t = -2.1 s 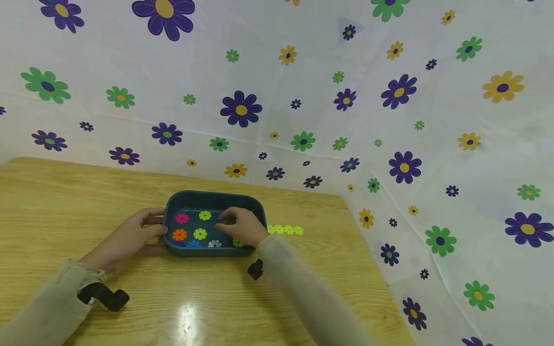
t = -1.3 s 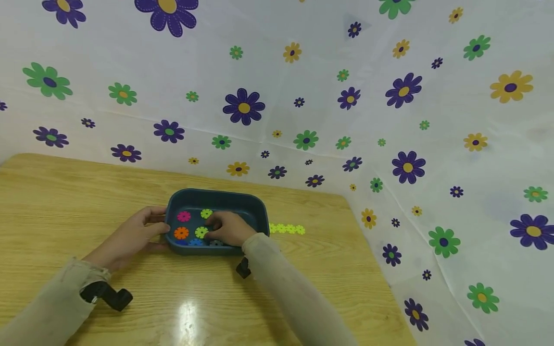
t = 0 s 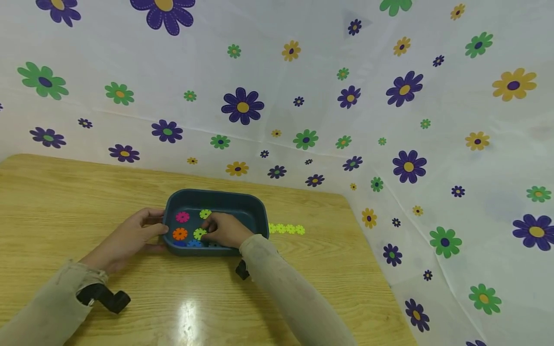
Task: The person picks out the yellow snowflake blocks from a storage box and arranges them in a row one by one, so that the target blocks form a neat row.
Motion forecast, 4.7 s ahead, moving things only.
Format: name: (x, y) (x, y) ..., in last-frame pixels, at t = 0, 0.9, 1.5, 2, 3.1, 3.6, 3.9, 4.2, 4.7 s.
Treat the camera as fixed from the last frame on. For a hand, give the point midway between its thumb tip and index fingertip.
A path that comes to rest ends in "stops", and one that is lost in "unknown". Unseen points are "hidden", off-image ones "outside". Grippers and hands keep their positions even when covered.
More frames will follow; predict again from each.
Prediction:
yellow snowflake block: (199, 234) (200, 234) (198, 232) (198, 226) (309, 220) (309, 231) stops
right hand: (205, 232) (206, 234) (206, 233) (207, 223) (310, 217) (313, 228) (312, 229) (313, 228) (293, 211)

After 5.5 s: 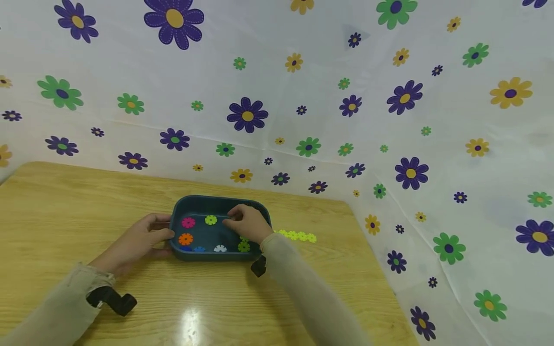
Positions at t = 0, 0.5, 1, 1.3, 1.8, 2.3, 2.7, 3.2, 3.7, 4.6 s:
yellow snowflake block: (210, 220) (210, 220) (211, 228) (212, 227) (211, 225) (241, 214) (299, 218) (325, 235) (320, 238) (320, 238)
right hand: (230, 218) (219, 221) (216, 226) (217, 226) (219, 223) (248, 211) (301, 214) (327, 232) (324, 235) (316, 223)

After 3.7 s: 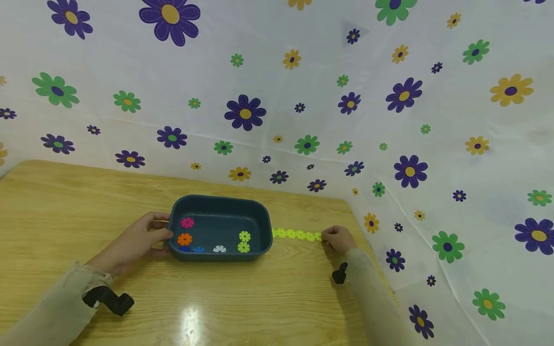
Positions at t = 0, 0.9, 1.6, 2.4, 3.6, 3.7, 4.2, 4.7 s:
yellow snowflake block: (245, 236) (245, 236) (245, 236) (245, 236) (226, 235) (226, 233) (226, 229) (267, 216)
right hand: (323, 234) (315, 222) (268, 216) (243, 229) (231, 231) (231, 230) (232, 224) (273, 212)

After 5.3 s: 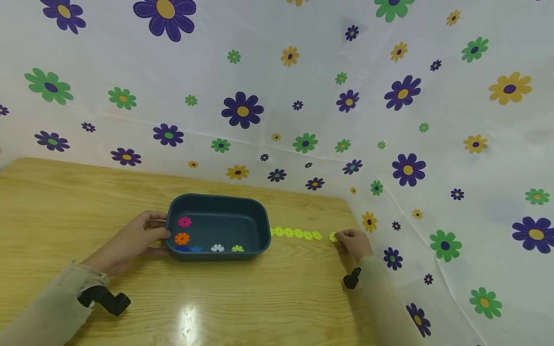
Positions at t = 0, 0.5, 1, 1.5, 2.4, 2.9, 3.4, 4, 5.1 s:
yellow snowflake block: (238, 249) (238, 249) (238, 249) (238, 249) (230, 244) (225, 241) (225, 238) (224, 237) (278, 216)
right hand: (335, 233) (328, 234) (324, 226) (264, 218) (235, 242) (229, 239) (229, 237) (226, 232) (282, 211)

